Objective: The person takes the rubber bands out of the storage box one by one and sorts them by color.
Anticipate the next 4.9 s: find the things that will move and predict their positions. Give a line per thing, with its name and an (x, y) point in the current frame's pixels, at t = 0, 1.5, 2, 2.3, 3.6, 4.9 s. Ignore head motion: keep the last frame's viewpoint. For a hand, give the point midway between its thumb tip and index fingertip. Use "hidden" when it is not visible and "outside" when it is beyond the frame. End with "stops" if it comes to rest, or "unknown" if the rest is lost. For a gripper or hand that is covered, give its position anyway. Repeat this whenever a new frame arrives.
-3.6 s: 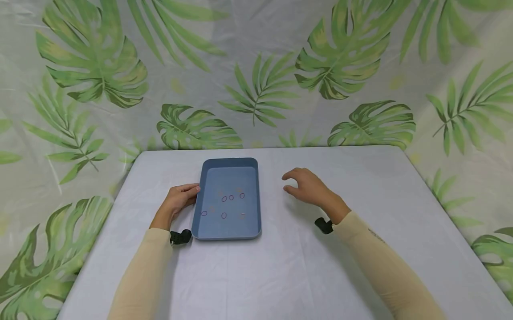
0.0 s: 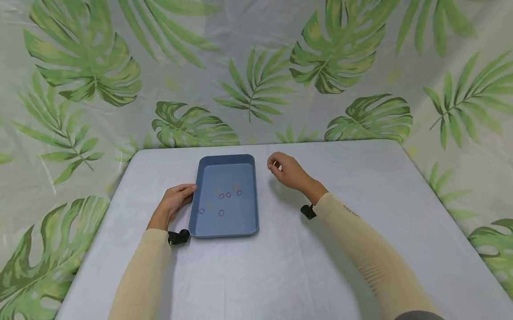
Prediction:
orange rubber band: (269, 170) (283, 181) (283, 182) (282, 182) hidden (282, 182)
right hand: (272, 167) (286, 176) (286, 179) (286, 179) (254, 171) (242, 188)

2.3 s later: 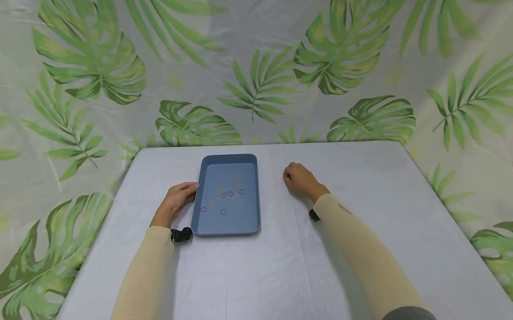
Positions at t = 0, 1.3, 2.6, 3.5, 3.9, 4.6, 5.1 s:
red rubber band: (241, 191) (241, 191) (241, 191) (241, 192) (244, 184) (249, 169) (273, 169)
right hand: (288, 179) (256, 171) (244, 187) (245, 188) (245, 189) (253, 167) (276, 168)

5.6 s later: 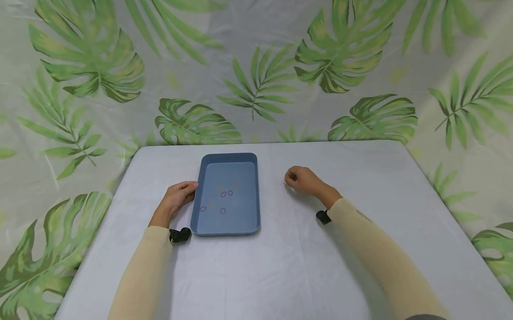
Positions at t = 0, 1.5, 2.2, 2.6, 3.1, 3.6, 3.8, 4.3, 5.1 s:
orange rubber band: (238, 185) (238, 185) (238, 185) (238, 185) (238, 185) (238, 185) (239, 184) (238, 184) (240, 170)
right hand: (289, 180) (289, 189) (278, 178) (265, 170) (244, 173) (242, 181) (242, 181) (242, 181) (243, 168)

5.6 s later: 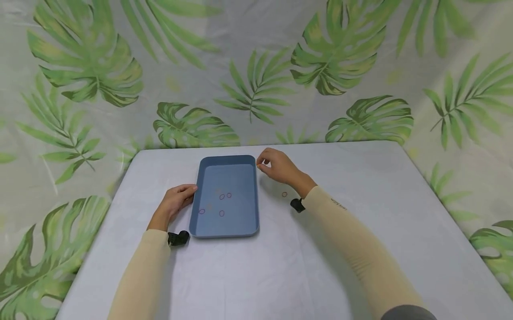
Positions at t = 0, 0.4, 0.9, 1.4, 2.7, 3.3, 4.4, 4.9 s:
orange rubber band: (257, 168) (281, 165) (290, 173) (293, 180) stops
right hand: (261, 166) (284, 163) (292, 170) (295, 178) (294, 175) (256, 175) (224, 209) (225, 210)

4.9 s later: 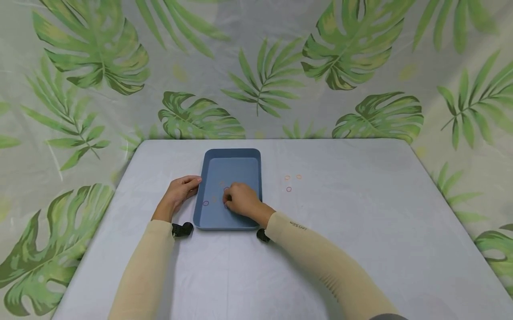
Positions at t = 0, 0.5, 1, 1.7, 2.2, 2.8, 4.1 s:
red rubber band: (225, 205) (225, 196) (246, 175) (294, 173) (301, 185) (301, 189) (301, 189)
right hand: (229, 203) (228, 194) (249, 173) (296, 170) (304, 183) (305, 187) (283, 169)

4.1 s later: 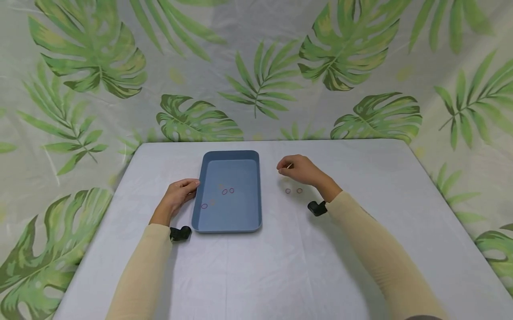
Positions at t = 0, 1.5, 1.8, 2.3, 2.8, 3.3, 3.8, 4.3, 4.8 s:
red rubber band: (232, 190) (232, 190) (232, 190) (232, 191) (231, 190) (238, 179) (270, 174) (298, 174) (311, 181)
right hand: (282, 170) (235, 184) (234, 187) (235, 188) (234, 189) (243, 177) (273, 172) (300, 171) (315, 178)

